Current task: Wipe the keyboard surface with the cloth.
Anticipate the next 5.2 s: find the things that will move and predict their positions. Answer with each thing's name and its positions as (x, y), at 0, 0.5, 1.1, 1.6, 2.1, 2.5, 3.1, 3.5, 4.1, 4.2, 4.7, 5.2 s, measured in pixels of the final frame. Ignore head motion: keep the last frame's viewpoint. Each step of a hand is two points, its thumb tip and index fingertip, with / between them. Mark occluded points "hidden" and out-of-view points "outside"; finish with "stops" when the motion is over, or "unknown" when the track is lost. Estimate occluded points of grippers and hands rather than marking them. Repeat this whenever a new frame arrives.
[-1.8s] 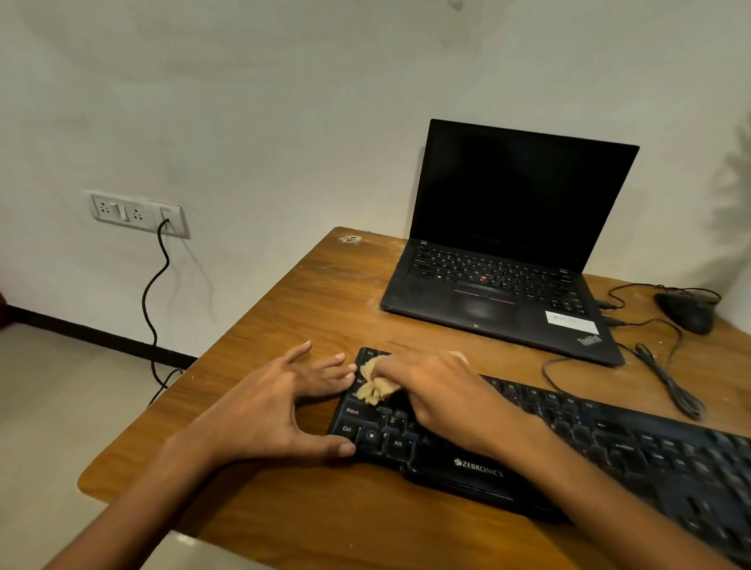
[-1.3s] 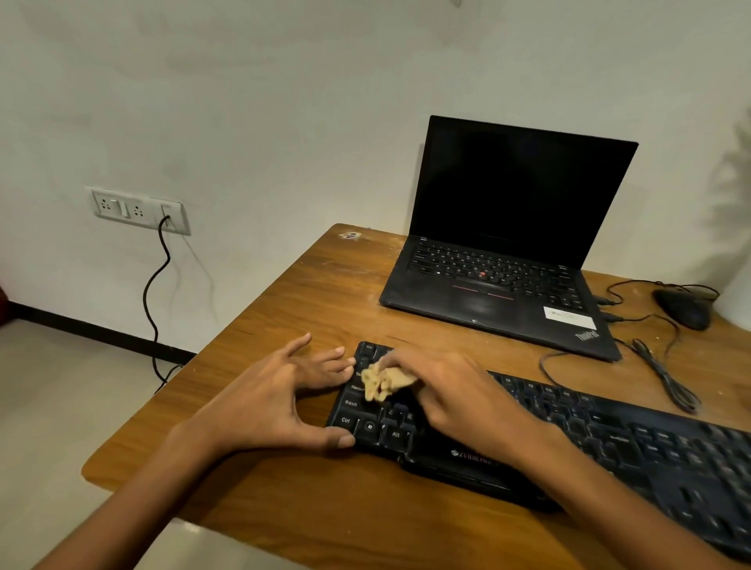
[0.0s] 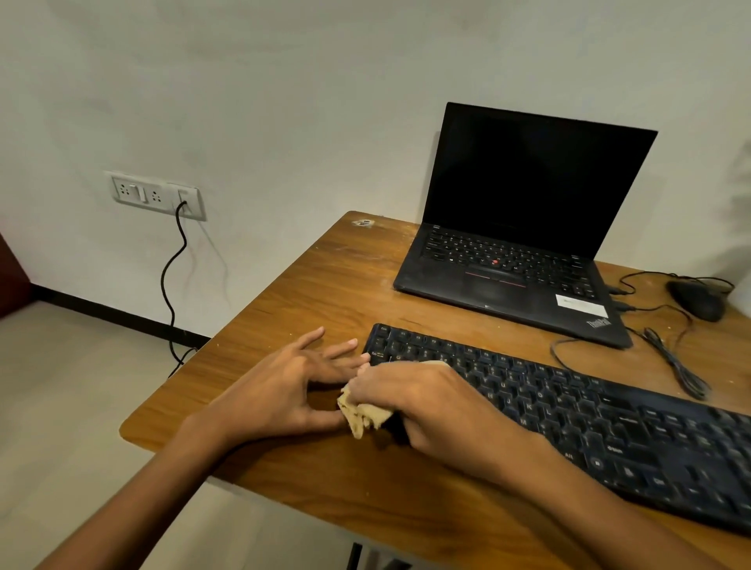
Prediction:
beige cleaning cloth: (368, 410) (391, 408) (463, 439) (433, 385) (413, 381) (428, 387) (429, 381) (418, 389) (503, 369) (475, 362) (429, 375) (426, 383)
left hand: (364, 420)/(381, 366) (362, 421)/(379, 360) (365, 423)/(377, 360) (388, 422)/(397, 343) (390, 421)/(397, 344) (386, 421)/(395, 343) (387, 420)/(393, 343) (390, 423)/(394, 342) (419, 411)/(418, 331) stops
right hand: (380, 408)/(347, 407) (402, 425)/(349, 420) (480, 424)/(428, 421) (459, 388)/(410, 373) (430, 384)/(383, 365) (454, 378)/(403, 373) (446, 391)/(398, 375) (448, 396)/(407, 395) (521, 361)/(475, 351) (492, 349)/(446, 340) (453, 365)/(409, 363) (456, 383)/(407, 375)

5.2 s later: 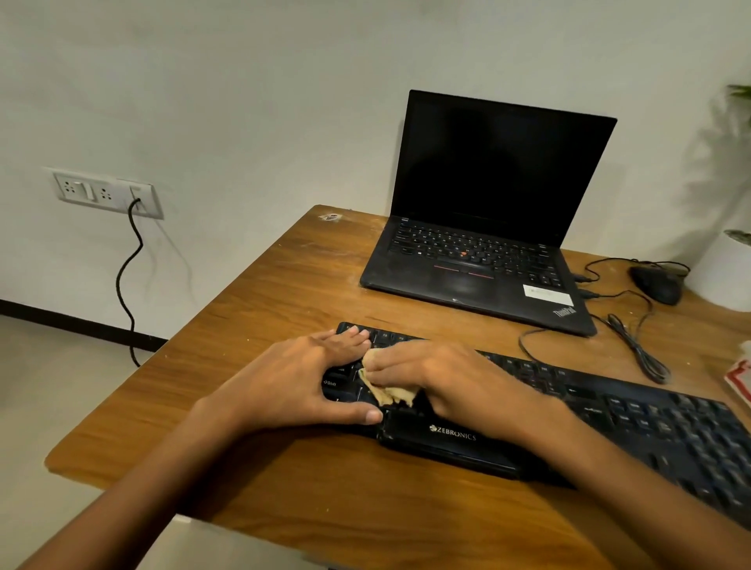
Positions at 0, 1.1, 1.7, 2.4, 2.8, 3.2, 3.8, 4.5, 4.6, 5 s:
beige cleaning cloth: (391, 385) (485, 347) (438, 364) (443, 436) (434, 422) (427, 455) (489, 466) (522, 455) (493, 420) (479, 374)
left hand: (383, 418)/(383, 331) (382, 418)/(381, 332) (391, 422)/(383, 334) (389, 421)/(382, 335) (403, 424)/(403, 343) (400, 423)/(400, 347) (396, 421)/(399, 349) (408, 428)/(400, 345) (422, 420)/(411, 337) (437, 427)/(426, 347)
right hand: (422, 383)/(370, 378) (503, 347)/(462, 340) (446, 361)/(412, 335) (458, 444)/(408, 401) (449, 438)/(405, 403) (448, 455)/(390, 432) (529, 483)/(466, 448) (548, 446)/(492, 423) (522, 414)/(466, 379) (506, 375)/(459, 343)

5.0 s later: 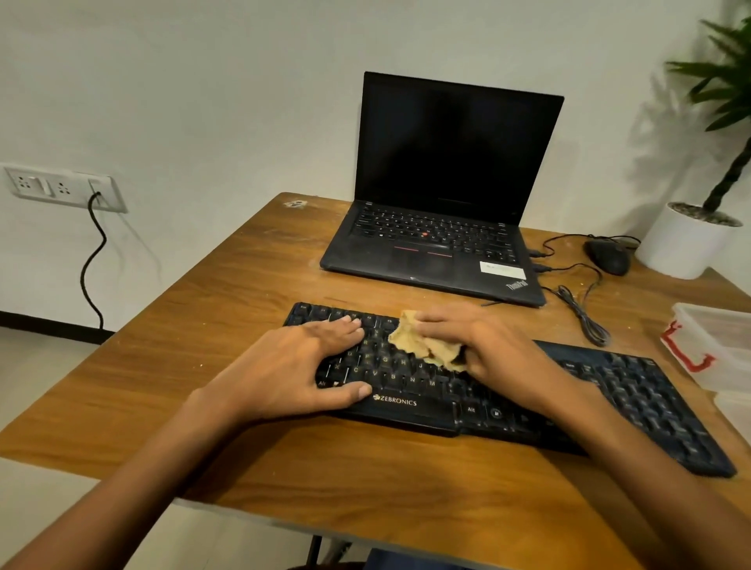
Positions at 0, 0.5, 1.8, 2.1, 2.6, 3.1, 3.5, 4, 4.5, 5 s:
beige cleaning cloth: (425, 343) (388, 342) (419, 325) (392, 316) (402, 328) (414, 323) (422, 339) (462, 343) (435, 338) (480, 396)
left hand: (374, 389)/(375, 321) (374, 386)/(376, 318) (373, 380)/(377, 317) (373, 380)/(377, 317) (372, 380)/(375, 319) (372, 379)/(376, 320) (374, 376)/(376, 318) (375, 373)/(373, 319) (428, 380)/(419, 306) (427, 379)/(416, 308)
right hand: (450, 343)/(406, 315) (415, 344)/(369, 323) (421, 316)/(406, 292) (382, 336)/(379, 298) (430, 338)/(376, 309) (442, 333)/(404, 300) (450, 344)/(405, 317) (483, 342)/(436, 322) (469, 345)/(419, 325) (514, 378)/(457, 383)

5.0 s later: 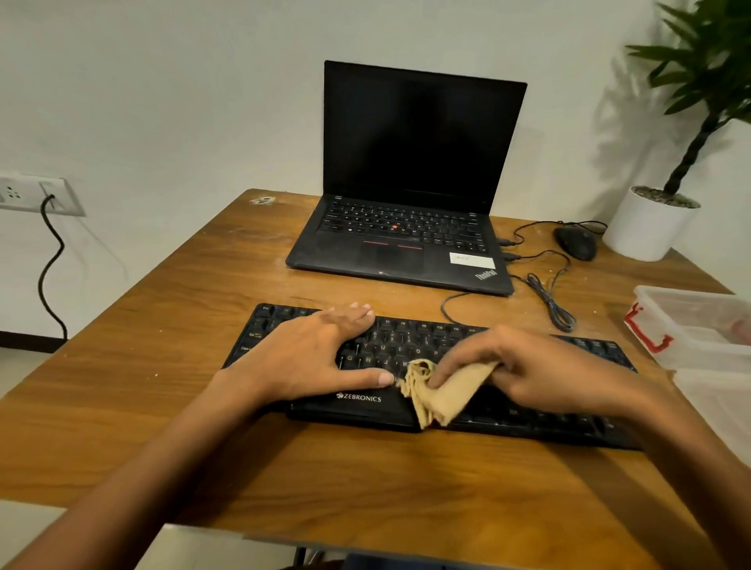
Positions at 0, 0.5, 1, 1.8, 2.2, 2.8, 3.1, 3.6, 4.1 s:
beige cleaning cloth: (444, 391) (470, 365) (421, 383) (513, 413) (432, 435) (472, 363) (534, 405) (532, 418) (478, 414)
left hand: (390, 377)/(382, 304) (376, 348)/(383, 303) (376, 349)/(381, 304) (405, 365)/(403, 315) (396, 351)/(402, 314) (416, 356)/(419, 306) (425, 370)/(428, 323) stops
right hand: (478, 370)/(420, 380) (489, 360)/(437, 356) (440, 388)/(403, 384) (543, 399)/(490, 413) (476, 423)/(409, 418) (508, 368)/(451, 327) (567, 417)/(518, 386) (563, 429)/(512, 400) (509, 417)/(462, 389)

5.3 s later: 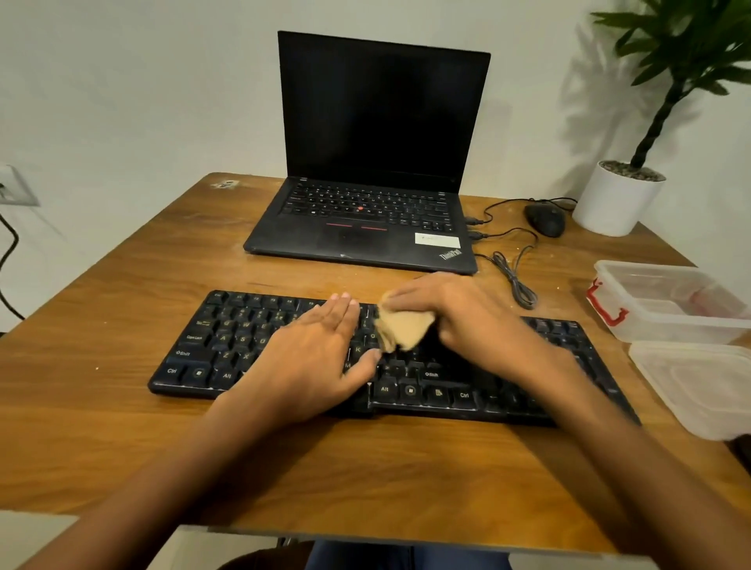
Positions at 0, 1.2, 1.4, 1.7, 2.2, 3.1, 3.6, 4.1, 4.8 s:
beige cleaning cloth: (404, 324) (433, 358) (466, 353) (549, 405) (543, 385) (493, 366) (530, 320) (521, 327) (485, 307)
left hand: (382, 348)/(365, 284) (385, 347)/(363, 288) (396, 344)/(376, 279) (427, 353)/(412, 295) (433, 356)/(413, 295) (420, 347)/(403, 290) (422, 342)/(400, 289) (421, 345)/(399, 289) (514, 400)/(472, 298)
right hand: (423, 316)/(379, 300) (468, 359)/(405, 342) (499, 349)/(442, 319) (557, 416)/(515, 389) (556, 392)/(518, 359) (517, 358)/(470, 342) (551, 308)/(516, 293) (530, 314)/(497, 299) (511, 309)/(471, 277)

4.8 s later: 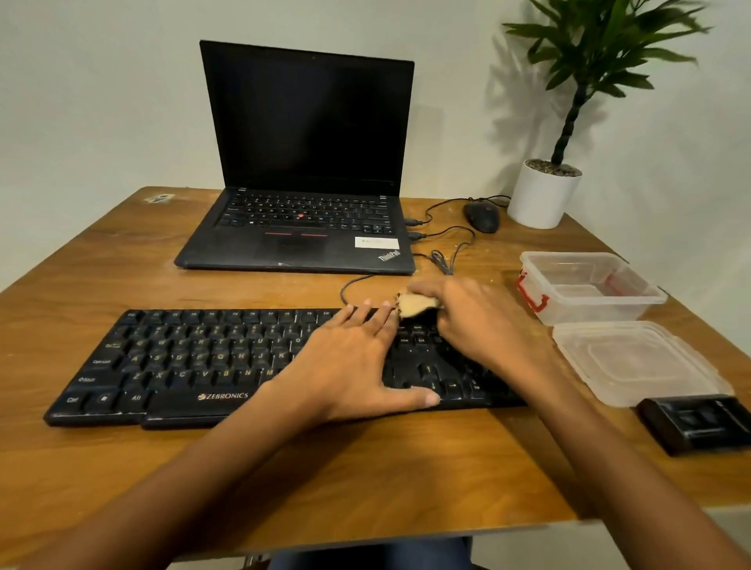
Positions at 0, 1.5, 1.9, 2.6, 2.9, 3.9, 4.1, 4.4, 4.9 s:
beige cleaning cloth: (417, 304) (464, 382) (453, 347) (475, 367) (450, 331) (472, 317) (466, 305) (493, 356) (505, 386)
left hand: (438, 391)/(402, 297) (453, 406)/(422, 297) (477, 401)/(436, 292) (471, 401)/(434, 294) stops
right hand: (440, 304)/(402, 277) (491, 394)/(441, 360) (487, 344)/(436, 316) (501, 371)/(449, 349) (482, 340)/(433, 310) (499, 319)/(466, 291) (494, 307)/(462, 277) (515, 352)/(477, 333) (516, 385)/(479, 364)

